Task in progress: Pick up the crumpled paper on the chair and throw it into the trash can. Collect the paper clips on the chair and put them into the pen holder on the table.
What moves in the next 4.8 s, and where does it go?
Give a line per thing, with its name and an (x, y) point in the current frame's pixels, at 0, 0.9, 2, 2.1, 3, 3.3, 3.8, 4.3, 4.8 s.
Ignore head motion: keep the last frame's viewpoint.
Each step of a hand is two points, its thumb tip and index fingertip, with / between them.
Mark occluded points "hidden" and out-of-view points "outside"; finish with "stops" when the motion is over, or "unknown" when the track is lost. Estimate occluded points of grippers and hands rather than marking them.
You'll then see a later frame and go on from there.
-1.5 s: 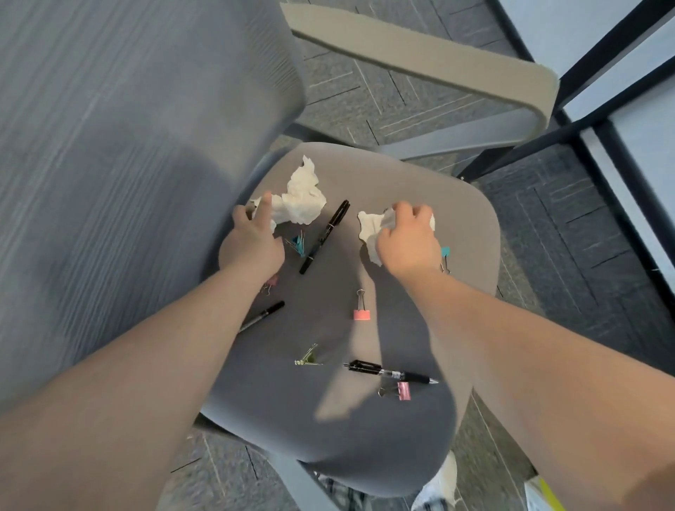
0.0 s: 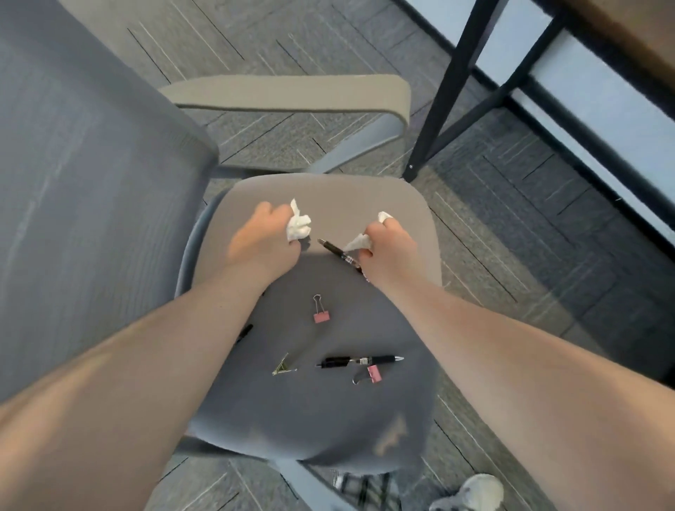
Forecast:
long crumpled white paper: (298, 223) outside outside outside hidden hidden hidden hidden hidden
wide crumpled white paper: (363, 239) outside outside outside (665, 472) (665, 472) hidden hidden hidden
left hand: (292, 236)/(285, 223) outside outside outside outside (648, 419)/(627, 377) (418, 331)/(407, 300) (327, 312)/(326, 293) (291, 311)/(293, 308)
right hand: (371, 249)/(372, 243) outside outside outside outside outside (472, 334)/(474, 306) (375, 260)/(374, 238) (368, 266)/(362, 263)

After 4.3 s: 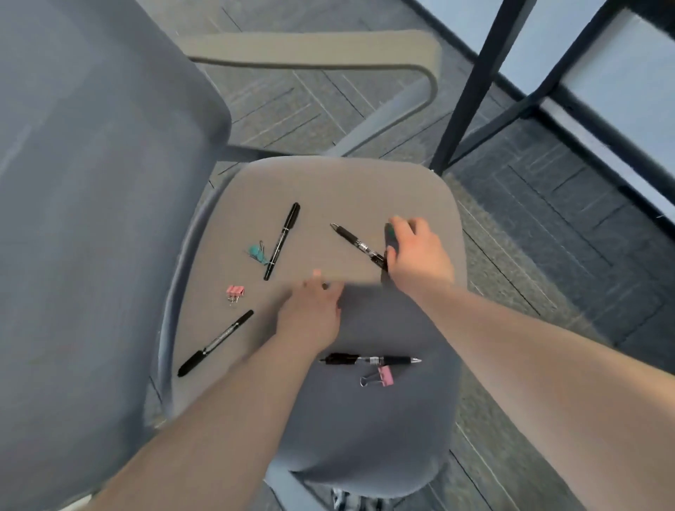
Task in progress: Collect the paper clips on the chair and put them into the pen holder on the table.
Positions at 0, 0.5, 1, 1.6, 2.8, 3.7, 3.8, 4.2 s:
teal binder clip: (257, 253) (257, 253) (257, 253) (257, 253) (255, 252) (343, 230) (397, 226) outside
yellow binder clip: (281, 360) (281, 360) (281, 360) (281, 360) (259, 318) (288, 246) (332, 222) outside
left hand: (335, 303)/(336, 283) (295, 297)/(298, 295) (243, 295)/(231, 278) (253, 306)/(245, 301) (261, 317)/(251, 318) (294, 248)/(279, 254) (340, 226)/(321, 230) outside
right hand: (393, 247)/(394, 224) (384, 252)/(378, 250) (344, 331)/(361, 335) (367, 384)/(364, 364) (253, 251)/(271, 246) (347, 232)/(354, 232) (400, 227)/(406, 228) outside

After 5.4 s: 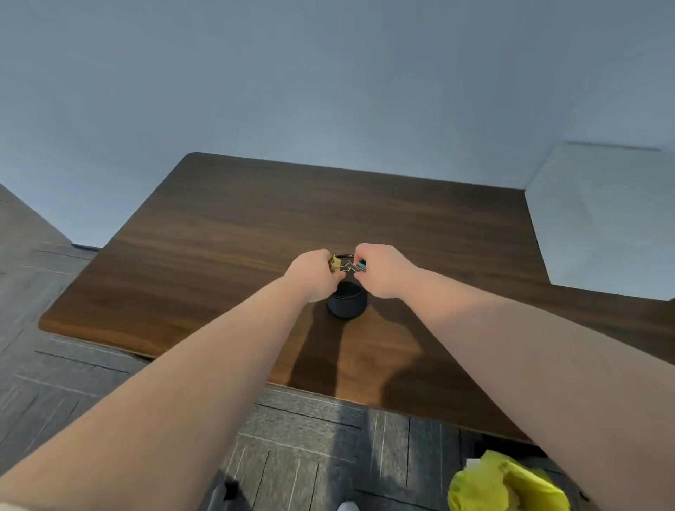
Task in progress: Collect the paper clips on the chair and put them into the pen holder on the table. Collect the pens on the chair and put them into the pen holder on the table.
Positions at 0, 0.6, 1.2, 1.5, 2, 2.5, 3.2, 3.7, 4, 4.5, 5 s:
teal binder clip: (358, 266) (347, 267) (348, 283) (348, 283) hidden hidden hidden hidden hidden hidden hidden
yellow binder clip: (335, 263) (343, 268) (346, 288) (346, 288) hidden hidden hidden hidden hidden hidden hidden
left hand: (340, 269)/(327, 271) (338, 274)/(333, 268) (338, 281)/(327, 253) (332, 286)/(318, 259) (270, 424)/(247, 372) outside outside outside outside outside outside
right hand: (361, 268)/(359, 265) (351, 270)/(350, 263) (350, 269)/(342, 251) (354, 277)/(348, 254) (298, 392)/(281, 347) outside outside outside outside outside outside

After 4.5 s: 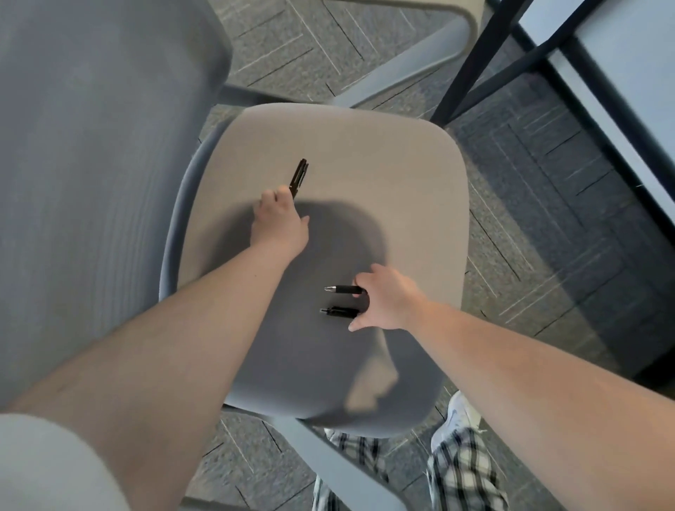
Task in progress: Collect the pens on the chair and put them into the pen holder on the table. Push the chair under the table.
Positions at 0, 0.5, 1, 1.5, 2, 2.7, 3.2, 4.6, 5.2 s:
black marker pen: (287, 225) (319, 202) (542, 128) outside hidden outside outside hidden hidden
black marker pen: (295, 183) (328, 202) (541, 126) outside hidden outside outside hidden hidden
black retractable pen: (348, 290) (365, 253) (574, 187) outside outside outside outside outside outside
black retractable pen: (348, 313) (367, 264) (535, 206) outside outside outside outside hidden hidden
left hand: (305, 214)/(281, 190) (311, 219)/(308, 210) (527, 145)/(526, 150) outside unknown
right hand: (347, 324)/(357, 295) (388, 268)/(383, 264) (584, 219)/(588, 216) outside outside outside outside outside outside

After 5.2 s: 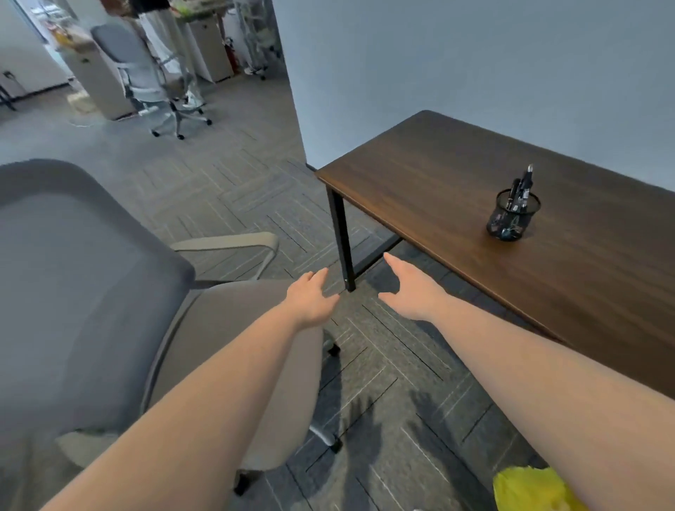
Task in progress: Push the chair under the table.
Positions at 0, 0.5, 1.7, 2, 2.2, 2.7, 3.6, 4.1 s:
gray office chair: (163, 327) (163, 327) outside outside outside outside (119, 352) (203, 349)
left hand: (337, 292)/(323, 266) (84, 383)/(90, 345) outside outside outside outside (136, 291)/(134, 246) (229, 298)/(219, 260)
right hand: (377, 293)/(384, 250) (121, 366)/(135, 312) outside outside outside outside (140, 340)/(167, 332) (262, 361)/(284, 354)

